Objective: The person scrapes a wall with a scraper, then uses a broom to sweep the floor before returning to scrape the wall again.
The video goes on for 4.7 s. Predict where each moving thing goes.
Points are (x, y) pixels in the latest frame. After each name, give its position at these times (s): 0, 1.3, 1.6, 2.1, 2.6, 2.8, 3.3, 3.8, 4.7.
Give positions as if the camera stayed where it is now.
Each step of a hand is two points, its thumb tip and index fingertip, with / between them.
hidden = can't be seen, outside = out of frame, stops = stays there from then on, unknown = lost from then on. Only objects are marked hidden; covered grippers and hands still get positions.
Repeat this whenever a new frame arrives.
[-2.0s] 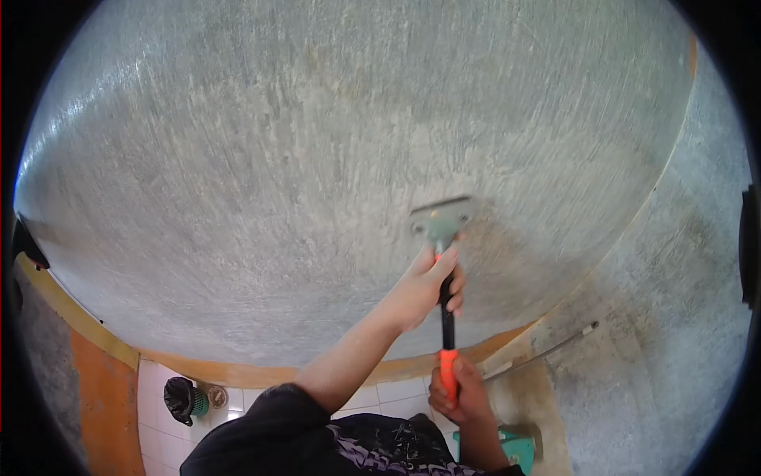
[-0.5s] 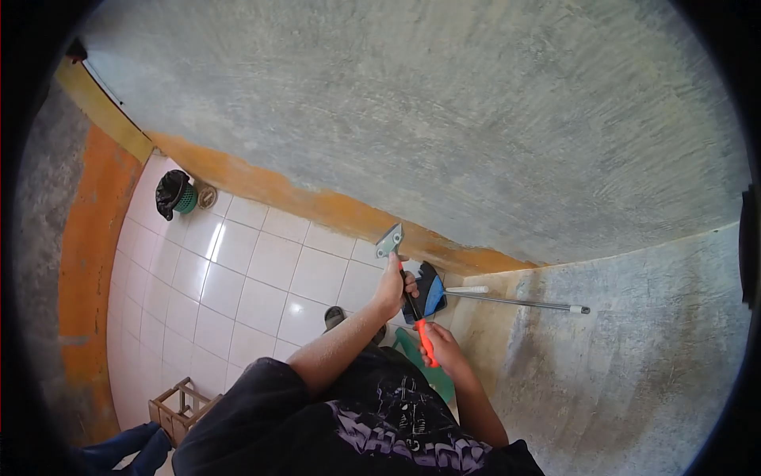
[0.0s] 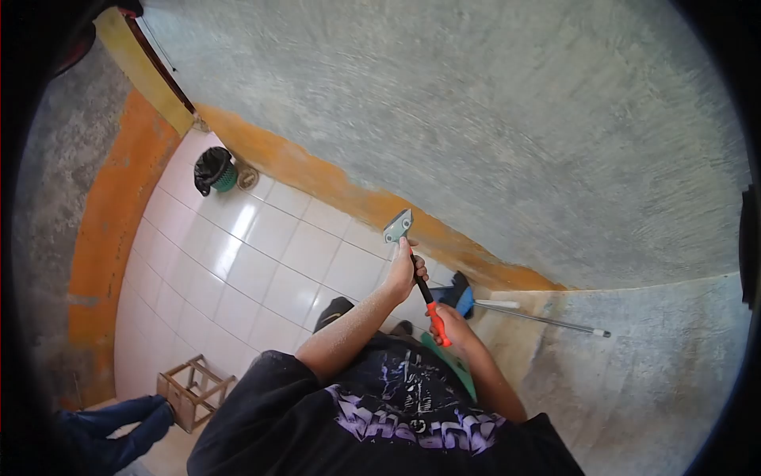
metal scraper with black and orange handle: (417, 277) (263, 170) (211, 152) (214, 132) (214, 140) (214, 144) (228, 135) (230, 135) (239, 137)
left hand: (403, 238)/(417, 246) (251, 145)/(265, 151) (205, 131)/(215, 138) (216, 116)/(220, 127) (225, 127)/(225, 138) (228, 129)/(229, 138) (241, 127)/(238, 133) (243, 128)/(240, 133) (251, 133)/(252, 136)
right hand: (439, 307)/(428, 315) (283, 194)/(280, 208) (217, 179)/(225, 187) (213, 154)/(220, 163) (192, 161)/(200, 165) (198, 156)/(197, 159) (215, 145)/(207, 148) (217, 144)/(208, 145) (224, 145)/(215, 144)

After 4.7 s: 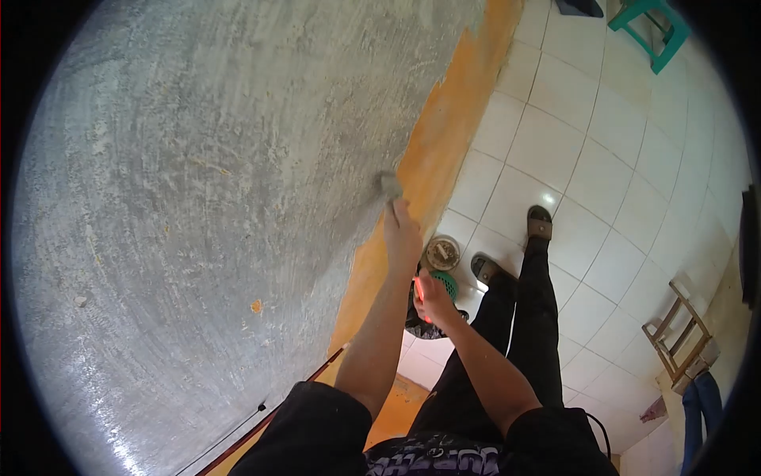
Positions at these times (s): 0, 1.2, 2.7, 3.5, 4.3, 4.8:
metal scraper with black and orange handle: (407, 242) (424, 236) (440, 202) (443, 198) (460, 165) (462, 163)
left hand: (400, 210)/(405, 211) (407, 198)/(415, 203) (420, 160)/(433, 167) (424, 149)/(438, 158) (436, 118)/(449, 132) (440, 110)/(454, 121)
right hand: (422, 276)/(417, 298) (438, 271)/(436, 284) (455, 240)/(453, 258) (461, 221)/(457, 255) (478, 192)/(479, 223) (478, 187)/(483, 219)

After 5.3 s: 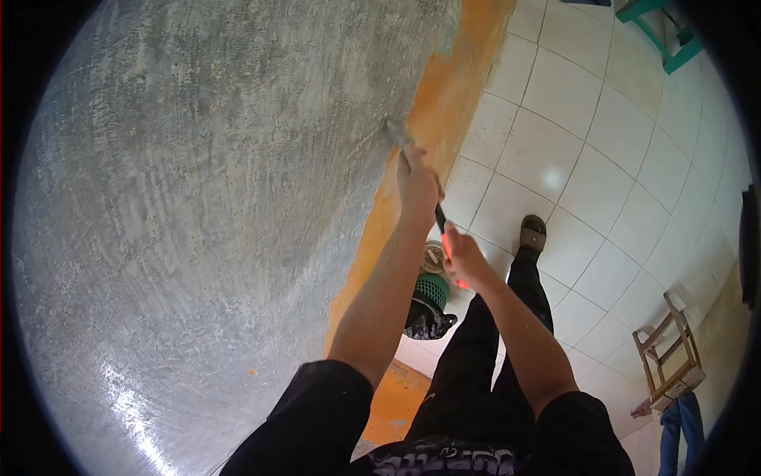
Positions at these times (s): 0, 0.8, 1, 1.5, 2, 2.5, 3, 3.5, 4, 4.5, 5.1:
metal scraper with black and orange handle: (433, 200) (387, 301) (375, 322) (366, 331) (363, 337) (362, 336) (362, 331) (367, 332) (366, 328) (379, 304) (382, 308)
left hand: (405, 148)/(423, 157) (362, 273)/(379, 273) (352, 300)/(367, 299) (346, 312)/(361, 311) (342, 320)/(357, 318) (343, 317)/(357, 316) (346, 312)/(359, 312) (347, 311)/(364, 310) (350, 297)/(367, 297) (359, 267)/(377, 269) (361, 282)/(377, 282)
right hand: (448, 223)/(447, 258) (405, 332)/(416, 330) (395, 342)/(403, 351) (384, 349)/(389, 364) (381, 354)/(386, 369) (379, 354)/(383, 368) (378, 351)/(380, 367) (385, 348)/(389, 368) (382, 346)/(388, 358) (394, 319)/(396, 340) (400, 328)/(403, 344)

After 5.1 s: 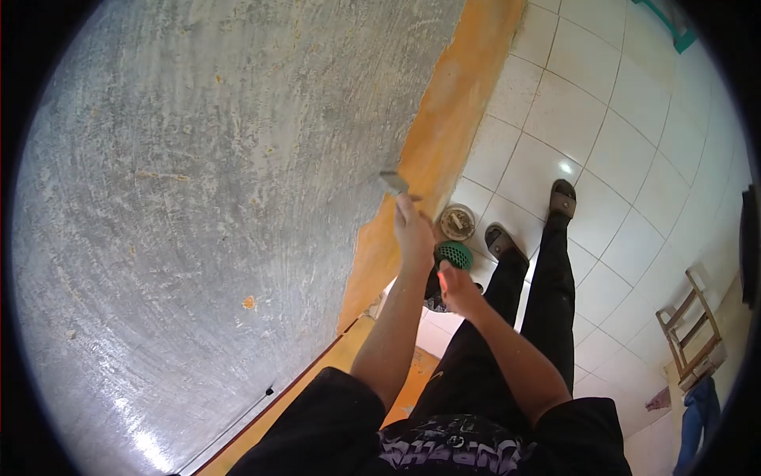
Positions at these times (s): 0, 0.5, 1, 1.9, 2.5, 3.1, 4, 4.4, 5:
metal scraper with black and orange handle: (423, 238) (432, 219) (451, 174) (446, 196) (456, 185) (472, 152) (480, 128) (485, 111) (495, 96)
left hand: (402, 197)/(420, 203) (411, 166)/(429, 178) (426, 122)/(445, 136) (421, 136)/(441, 150) (429, 126)/(451, 140) (442, 90)/(462, 107) (449, 71)/(469, 90) (459, 52)/(477, 69) (468, 36)/(486, 55)
right hand: (442, 268)/(444, 291) (449, 240)/(447, 272) (468, 200)/(464, 240) (463, 216)/(463, 247) (475, 206)/(475, 245) (481, 179)/(482, 202) (494, 152)/(496, 189) (499, 134)/(497, 172) (507, 114)/(509, 156)

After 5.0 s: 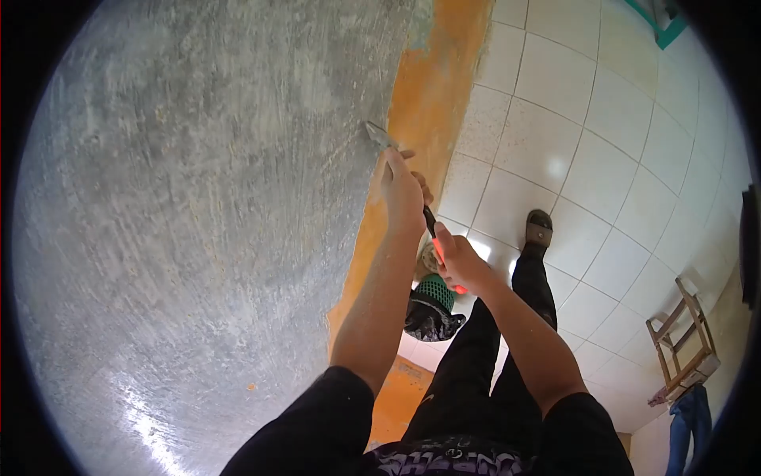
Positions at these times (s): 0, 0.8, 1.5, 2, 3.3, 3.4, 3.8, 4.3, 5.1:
metal scraper with black and orange handle: (422, 205) (436, 164) (445, 155) (447, 108) (464, 29) (474, 29) (480, 26) (475, 28) (484, 15)
left hand: (391, 142)/(416, 151) (401, 95)/(425, 110) (405, 95)/(431, 109) (408, 54)/(434, 69) outside outside outside outside outside
right hand: (434, 223)/(440, 259) (449, 184)/(457, 216) (460, 177)/(470, 209) (464, 127)/(473, 171) (482, 51)/(490, 91) (490, 50)/(500, 90) (497, 44)/(510, 81) (495, 47)/(509, 83) (499, 31)/(515, 65)

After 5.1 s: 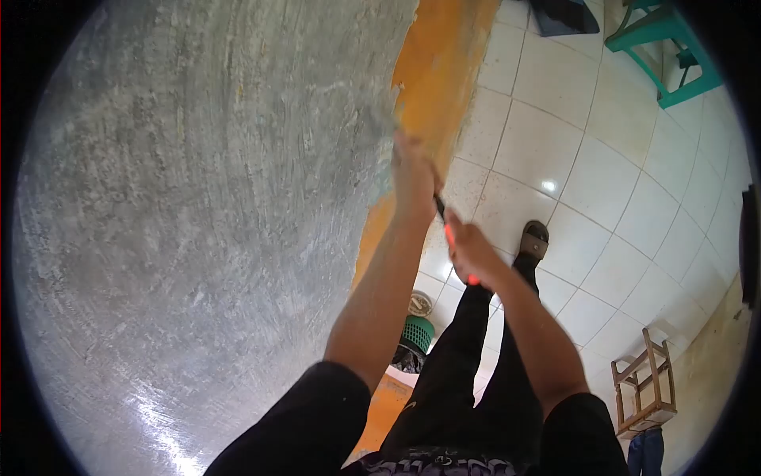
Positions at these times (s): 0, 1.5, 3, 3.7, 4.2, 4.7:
metal scraper with black and orange handle: (435, 195) (457, 88) (454, 81) (453, 107) (468, 53) (467, 92)
left hand: (397, 130)/(422, 141) (417, 30)/(442, 50) (417, 17)/(442, 37) (417, 43)/(443, 63) outside/(453, 15) (422, 28)/(448, 46)
right hand: (448, 210)/(456, 248) (475, 111)/(482, 158) (471, 103)/(476, 147) (469, 130)/(478, 173) (486, 73)/(492, 114) (479, 119)/(494, 156)

